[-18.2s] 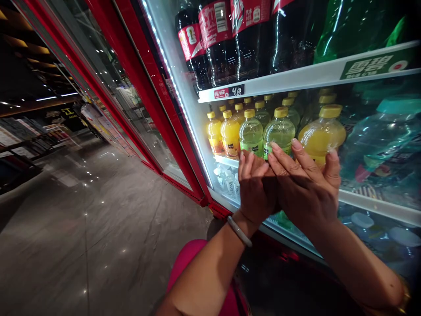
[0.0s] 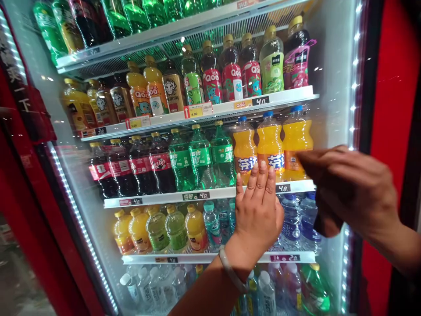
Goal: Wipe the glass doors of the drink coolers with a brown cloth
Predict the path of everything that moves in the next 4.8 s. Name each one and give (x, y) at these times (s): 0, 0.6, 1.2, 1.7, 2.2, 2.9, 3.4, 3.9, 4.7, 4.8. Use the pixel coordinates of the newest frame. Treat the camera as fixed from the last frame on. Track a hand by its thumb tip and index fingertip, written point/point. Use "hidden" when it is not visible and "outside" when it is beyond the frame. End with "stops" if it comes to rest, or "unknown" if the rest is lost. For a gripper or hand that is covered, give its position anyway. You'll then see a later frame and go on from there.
brown cloth: (324, 189) (310, 181) (279, 188) (278, 175) (257, 179) (228, 184) (229, 169) (223, 146) (202, 140) (197, 143)
left hand: (273, 199)/(273, 170) (268, 188)/(265, 160) (261, 190)/(261, 162) (248, 186)/(249, 156) (238, 184)/(238, 156) (220, 186)/(217, 158) (211, 186)/(207, 159) (202, 180)/(200, 156) (183, 177)/(178, 153) (181, 177)/(175, 152)
right hand: (320, 187)/(324, 173) (309, 182)/(319, 170) (288, 192)/(282, 188) (283, 184)/(272, 184) unknown

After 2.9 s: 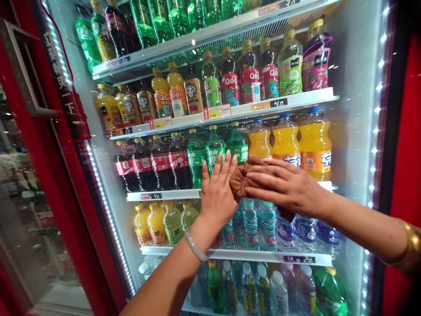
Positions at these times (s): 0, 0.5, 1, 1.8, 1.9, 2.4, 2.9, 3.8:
brown cloth: (249, 180) (250, 166) (245, 144) (226, 138) (221, 142) (186, 167) (177, 163) (169, 156)
left hand: (238, 182)/(237, 156) (229, 182)/(228, 156) (221, 176)/(220, 153) (203, 174)/(199, 150) (201, 173)/(197, 150) (190, 169)/(182, 148) (180, 171)/(173, 150) (175, 170)/(168, 152)
right hand: (265, 181)/(249, 181) (260, 173)/(245, 169) (243, 156)/(235, 144) (222, 150)/(212, 136) (220, 149)/(210, 137) (199, 167)/(183, 161) (188, 166)/(171, 159) (177, 160)/(160, 153)

